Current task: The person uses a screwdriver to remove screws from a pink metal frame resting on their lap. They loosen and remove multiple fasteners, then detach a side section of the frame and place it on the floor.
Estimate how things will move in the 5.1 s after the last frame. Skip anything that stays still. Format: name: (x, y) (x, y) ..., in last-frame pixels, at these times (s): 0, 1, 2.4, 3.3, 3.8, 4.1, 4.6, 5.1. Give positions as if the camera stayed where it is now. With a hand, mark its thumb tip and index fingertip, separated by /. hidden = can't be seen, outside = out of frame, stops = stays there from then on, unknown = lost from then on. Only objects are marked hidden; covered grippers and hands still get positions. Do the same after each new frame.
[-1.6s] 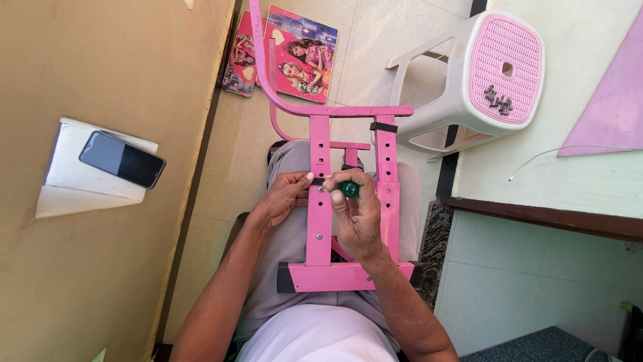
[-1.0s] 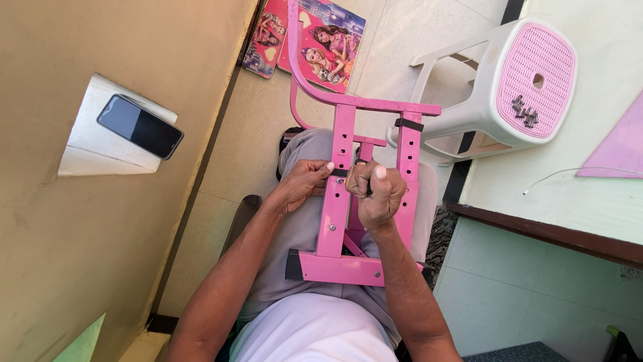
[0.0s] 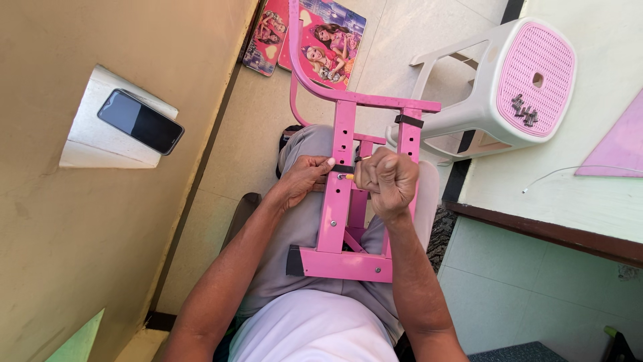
green-handled screwdriver: (354, 177) (371, 172) (361, 178) (362, 177) (358, 176) (351, 180) (370, 169) (349, 176)
right hand: (392, 164)/(375, 185) (376, 184)/(394, 178) (379, 184)/(390, 185) (363, 180)/(395, 187) (371, 183)/(388, 188) (375, 195)/(382, 190) (366, 164)/(395, 170) (369, 191)/(378, 191)

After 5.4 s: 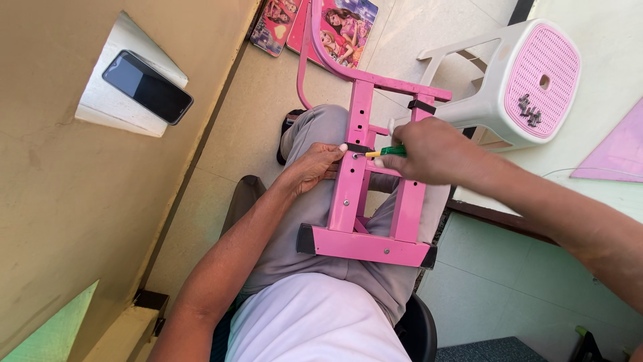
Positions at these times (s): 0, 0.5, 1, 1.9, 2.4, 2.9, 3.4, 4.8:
green-handled screwdriver: (388, 152) (384, 149) (368, 154) (386, 159) (378, 154) (388, 155) (382, 154) (377, 155)
right hand: (387, 161)/(404, 152) (388, 158)/(413, 156) (394, 164)/(397, 147) (391, 171)/(415, 166) (402, 160)/(390, 146) (396, 158)/(420, 151) (401, 160)/(399, 146) (393, 167)/(386, 150)

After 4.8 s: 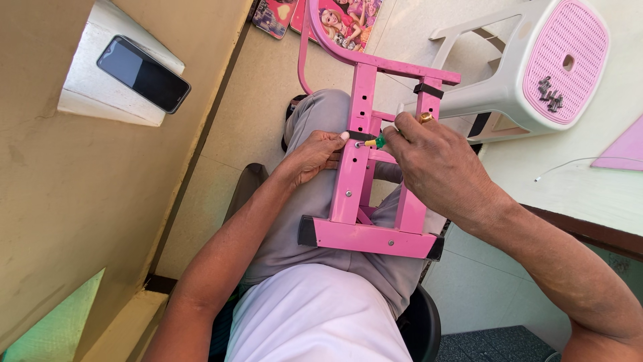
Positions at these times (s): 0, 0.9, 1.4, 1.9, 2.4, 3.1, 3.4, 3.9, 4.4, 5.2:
green-handled screwdriver: (381, 142) (383, 143) (377, 147) (385, 140) (380, 146) (386, 148) (387, 146) (388, 140) (385, 139) (395, 135)
right hand: (398, 154)/(390, 136) (384, 146)/(407, 140) (394, 156)/(380, 141) (384, 148)/(398, 131) (408, 161)/(389, 142) (392, 146)/(406, 144) (401, 154)/(401, 141) (380, 147)/(397, 128) (388, 146)/(386, 128) (403, 137)/(404, 113)

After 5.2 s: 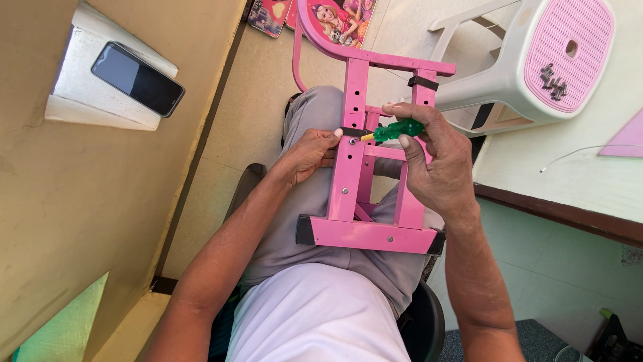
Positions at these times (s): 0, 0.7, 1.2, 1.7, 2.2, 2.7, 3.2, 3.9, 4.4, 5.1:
green-handled screwdriver: (388, 133) (393, 135) (400, 135) (399, 138) (397, 137) (389, 139) (396, 142) (399, 142) (393, 169) (391, 174)
right hand: (396, 135)/(395, 111) (396, 138)/(405, 117) (409, 138)/(423, 114) (403, 140)/(407, 120) (400, 144)/(405, 116) (393, 132)/(390, 117) (416, 131)/(406, 139) (369, 139)/(377, 135) (351, 144)/(360, 142) (352, 146)/(360, 142)

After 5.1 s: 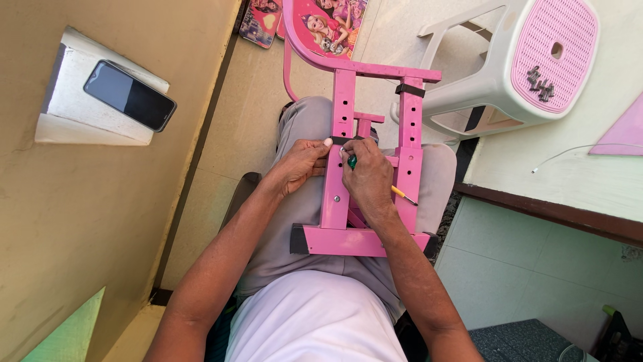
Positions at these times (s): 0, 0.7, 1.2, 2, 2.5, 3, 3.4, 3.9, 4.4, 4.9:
green-handled screwdriver: (380, 181) (379, 183) (377, 183) (382, 175) (389, 147) (400, 171) (398, 188) (394, 187) (410, 176) (413, 222)
pink metal frame: (369, 139) (368, 138) (368, 139) (370, 140) (367, 139) (376, 139) (375, 145) (380, 148) stops
silver bolt: (343, 151) (342, 151) (342, 150) (342, 150) (360, 140) (364, 147) (369, 148) (378, 151) (387, 153) (376, 195)
left hand: (329, 142)/(338, 153) (329, 141)/(340, 152) (329, 143)/(340, 152) (329, 142)/(340, 153) (329, 143)/(340, 153) (331, 143)/(343, 153) (322, 140)/(334, 144) (291, 149)/(295, 143) (331, 168)/(338, 157) (358, 186)/(366, 179)
right hand: (340, 155)/(347, 150) (339, 155)/(347, 150) (339, 157)/(344, 146) (339, 153)/(346, 148) (364, 140)/(371, 136) (368, 150)/(376, 149) (365, 155)/(373, 151) (363, 154)/(370, 154) (393, 160)/(397, 156) (386, 207)/(387, 198)

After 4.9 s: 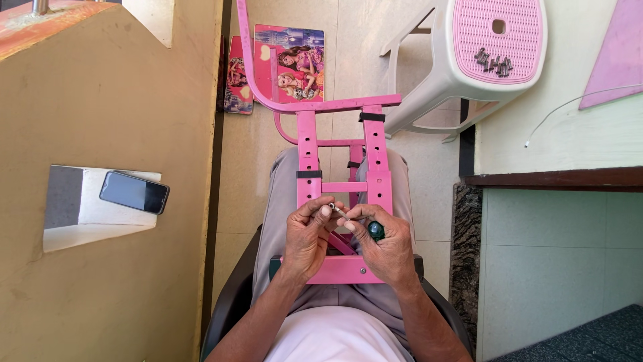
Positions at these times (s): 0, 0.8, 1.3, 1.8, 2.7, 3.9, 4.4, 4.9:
green-handled screwdriver: (376, 230) (381, 237) (380, 236) (379, 247) (385, 254) (386, 262) (419, 254) (473, 80)
pink metal frame: (340, 169) (340, 169) (340, 169) (340, 169) (340, 169) (340, 169) (340, 169) (329, 180)
silver bolt: (342, 213) (345, 221) (345, 222) (346, 225) (352, 235) (355, 241) (417, 217) (471, 63)
small metal nut: (332, 206) (335, 220) (336, 221) (336, 224) (342, 234) (346, 239) (407, 222) hidden
left hand: (325, 210)/(331, 201) (335, 226)/(335, 216) (334, 227)/(336, 217) (333, 231)/(333, 217) (340, 239)/(339, 225) (345, 247)/(342, 231) (335, 231)/(332, 203) (291, 190)/(279, 178)
right hand: (346, 223)/(347, 215) (353, 226)/(353, 218) (354, 221)/(352, 225) (348, 231)/(350, 223) (358, 248)/(362, 229) (360, 250)/(360, 235) (426, 220)/(415, 211) (468, 72)/(473, 63)

